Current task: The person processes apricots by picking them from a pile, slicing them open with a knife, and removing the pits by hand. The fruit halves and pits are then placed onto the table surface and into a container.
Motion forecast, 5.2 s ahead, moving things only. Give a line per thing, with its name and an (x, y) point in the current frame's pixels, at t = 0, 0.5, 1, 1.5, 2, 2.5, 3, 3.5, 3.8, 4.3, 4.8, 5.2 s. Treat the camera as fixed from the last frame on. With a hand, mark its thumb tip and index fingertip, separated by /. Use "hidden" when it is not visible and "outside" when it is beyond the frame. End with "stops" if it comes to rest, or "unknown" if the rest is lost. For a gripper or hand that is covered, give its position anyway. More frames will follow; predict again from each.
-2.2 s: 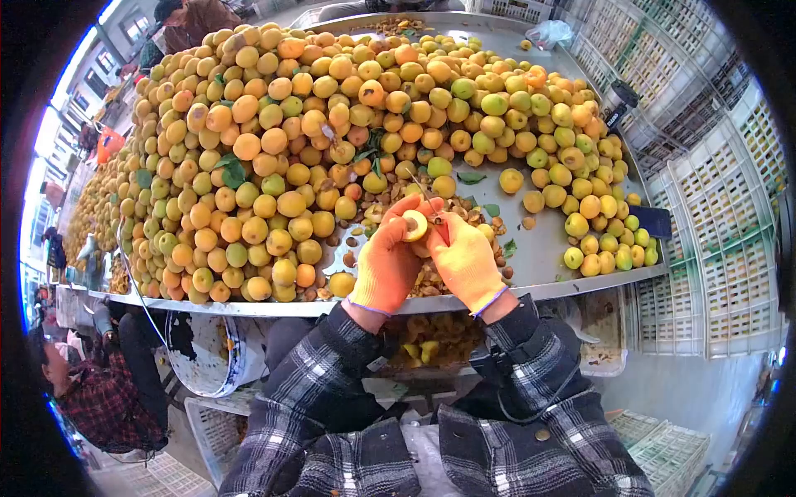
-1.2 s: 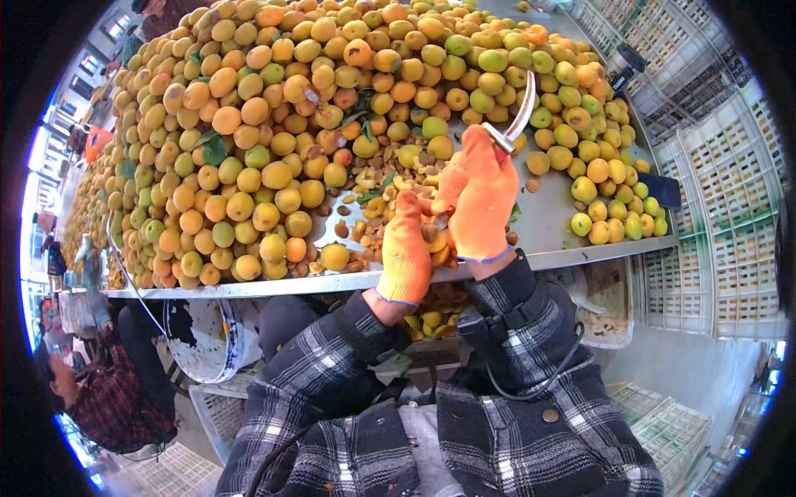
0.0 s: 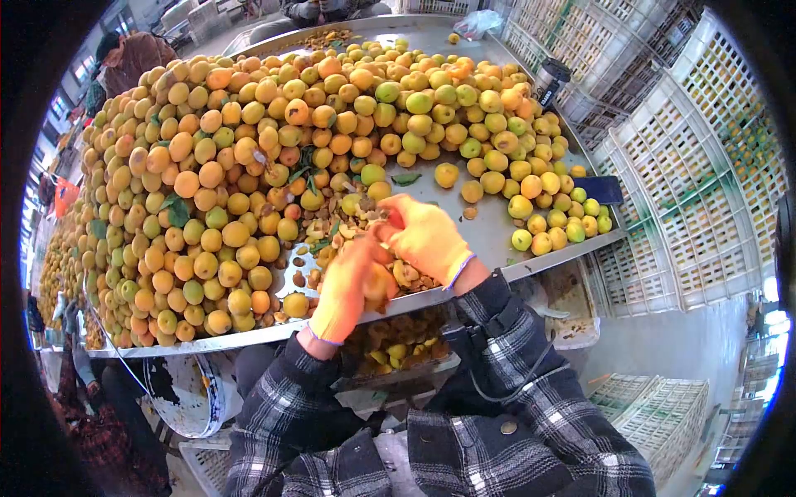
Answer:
curved knife with pitting scoop: (383, 217) (440, 176) (394, 186) (384, 189) (368, 218) (370, 216) (367, 224) (364, 225) (371, 208) (358, 237) (363, 241) (362, 233)
yellow apricot: (446, 175) (440, 173) (368, 207) (330, 227) (337, 234) (334, 234) (338, 236) (338, 238) (330, 225) (332, 229) (336, 230) (341, 223)
left hand: (374, 252)/(383, 264) (419, 355)/(409, 331) (341, 222)/(350, 207) (327, 239)/(333, 198) (328, 246)/(339, 206) (339, 244)/(337, 208) (347, 250)/(342, 217) (340, 246)/(337, 211) (322, 229)/(328, 199) (324, 238)/(328, 204) (334, 243)/(333, 199) (324, 214)/(354, 208)
right hand: (378, 225)/(391, 212) (443, 183)/(443, 170) (374, 222)/(383, 202) (374, 200)/(371, 211) (364, 224)/(368, 239) (363, 225)/(373, 230) (359, 234)/(373, 236) (370, 221)/(380, 253) (383, 204)/(377, 248) (357, 251)/(363, 259) (357, 254)/(367, 258) (362, 248)/(370, 238)

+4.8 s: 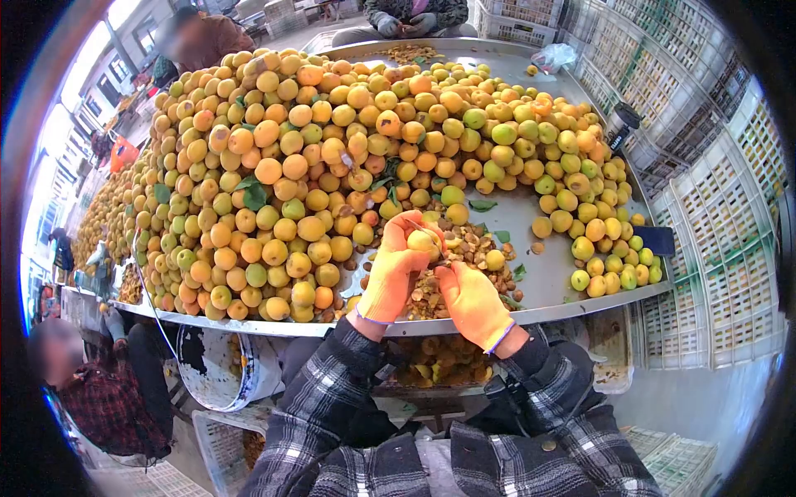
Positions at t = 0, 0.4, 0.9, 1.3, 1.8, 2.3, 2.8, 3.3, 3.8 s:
left hand: (420, 256)/(422, 214) (415, 227)/(440, 226) (414, 226)/(441, 218) (438, 241)/(441, 229) (417, 237)/(442, 227) (440, 246)/(426, 221) (441, 241)/(437, 212) (442, 246)/(435, 218) (425, 234)/(424, 239)
right hand: (438, 270)/(443, 275) (443, 265)/(449, 257) (449, 268)/(456, 265) (448, 271)/(451, 266) (444, 269)/(449, 256) (444, 274)/(449, 274) (447, 268)/(437, 291) (447, 269)/(455, 271) (436, 272)/(443, 268)

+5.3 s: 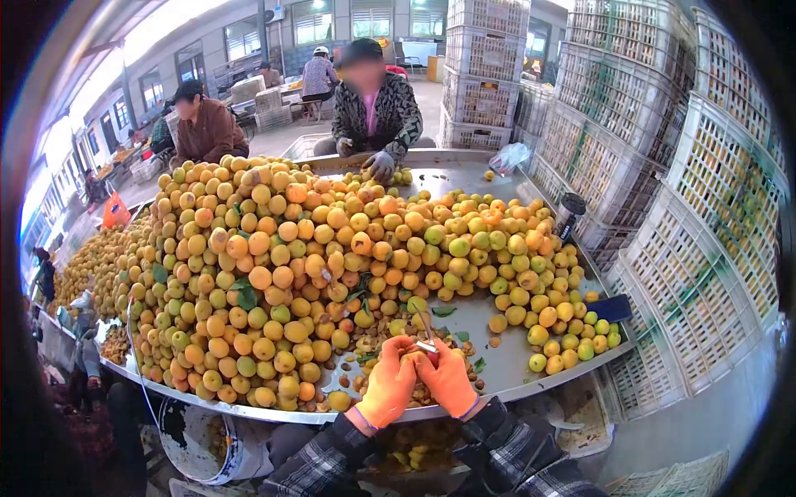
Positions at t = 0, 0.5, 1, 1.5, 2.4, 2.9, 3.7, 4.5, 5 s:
curved knife with pitting scoop: (429, 345) (422, 357) (421, 360) (447, 334) (409, 353) (424, 346) (471, 326) (455, 343) (430, 341)
yellow apricot: (414, 359) (408, 363) (408, 361) (408, 359) (394, 350) (407, 362) (416, 378) (419, 383) (411, 362)
left hand: (409, 356)/(405, 341) (391, 346)/(420, 361) (405, 353)/(413, 359) (390, 352)/(409, 347) (387, 361)/(392, 331) (415, 366)/(410, 340) (396, 352)/(424, 365) (403, 353)/(416, 356) (398, 346)/(408, 334)
right hand: (417, 353)/(420, 350) (412, 355)/(412, 337) (412, 362)/(407, 347) (427, 340)/(421, 332) (402, 364)/(408, 339) (410, 352)/(416, 349) (456, 315)/(448, 335) (431, 328)/(429, 340) (412, 340)/(430, 345)

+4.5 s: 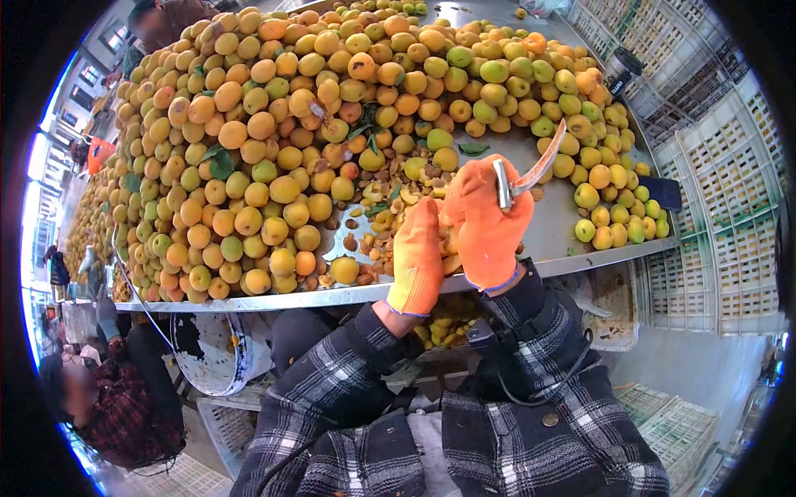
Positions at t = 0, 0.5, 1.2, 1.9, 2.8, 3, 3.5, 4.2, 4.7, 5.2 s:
curved knife with pitting scoop: (507, 190) (462, 186) (456, 189) (556, 171) (518, 166) (517, 169) (504, 174) (523, 146) (422, 224) (491, 171)
yellow apricot: (446, 246) (435, 217) (442, 235) (450, 243) (439, 239) (440, 239) (433, 237) (414, 218) (413, 191) (435, 239)
left hand: (424, 203)/(441, 207) (416, 194)/(431, 175) (417, 198)/(451, 198) (424, 194)/(468, 221) (414, 206)/(443, 218) (410, 204)/(441, 215) (389, 202)/(431, 210) (369, 187)/(422, 194) (396, 187)/(414, 182) (438, 214)/(462, 215)
right hand: (469, 164)/(466, 184) (437, 184)/(462, 192) (438, 197)/(447, 191) (546, 142)/(526, 187) (511, 138)/(488, 155) (514, 140)/(497, 167) (508, 141)/(494, 182) (515, 120)/(508, 161) (410, 223)/(423, 210) (478, 178)/(481, 183)

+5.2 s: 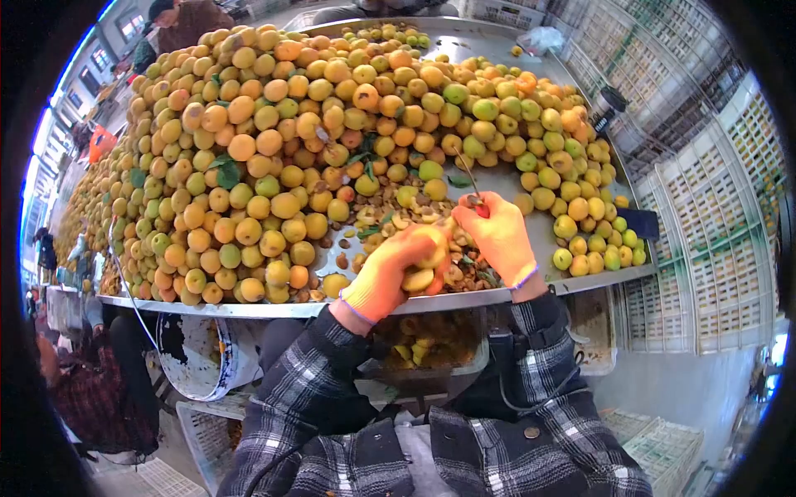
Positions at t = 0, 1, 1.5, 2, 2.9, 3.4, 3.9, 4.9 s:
curved knife with pitting scoop: (476, 201) (505, 211) (483, 209) (477, 215) (446, 221) (443, 226) (437, 225) (435, 232)
yellow apricot: (423, 258) (461, 349) hidden hidden hidden hidden hidden hidden
small yellow-green apricot: hidden (475, 236) (464, 216) (427, 224) (420, 226) (416, 228) (409, 219) (417, 220)
left hand: (427, 236)/(448, 238) (464, 365)/(465, 343) (432, 231)/(447, 240) (425, 240)/(433, 201) (416, 226)/(429, 211) (421, 231)/(423, 216) (406, 222)/(418, 205) (407, 212)/(425, 206)
right hand: (464, 207)/(466, 211) (495, 220)/(503, 214) (465, 229)/(478, 197) (463, 220)/(478, 223) (442, 227)/(445, 235) (433, 230)/(434, 242) (448, 218)/(433, 257) (429, 242)/(435, 246)

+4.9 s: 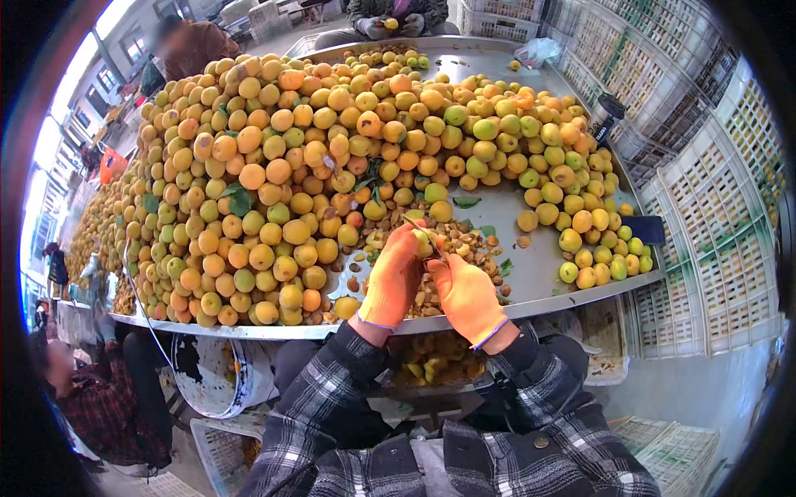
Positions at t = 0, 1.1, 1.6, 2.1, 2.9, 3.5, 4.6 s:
curved knife with pitting scoop: (439, 255) (434, 259) (430, 262) (425, 258) (437, 257) (437, 245) (504, 213)
small yellow-green apricot: (422, 244) (413, 247) (412, 248) (413, 249) (431, 261) (416, 257) (441, 285)
left hand: (412, 236)/(429, 230) (420, 239)/(426, 229) (400, 233)/(416, 228) (417, 246)/(405, 219) (435, 261)/(443, 231) (408, 253)/(420, 223) (419, 251)/(442, 266)
right hand: (433, 265)/(440, 268) (431, 271)/(439, 262) (424, 271)/(438, 267) (425, 269)/(426, 298) (432, 269)/(438, 242) (428, 259)/(430, 240) (487, 201)/(475, 212)

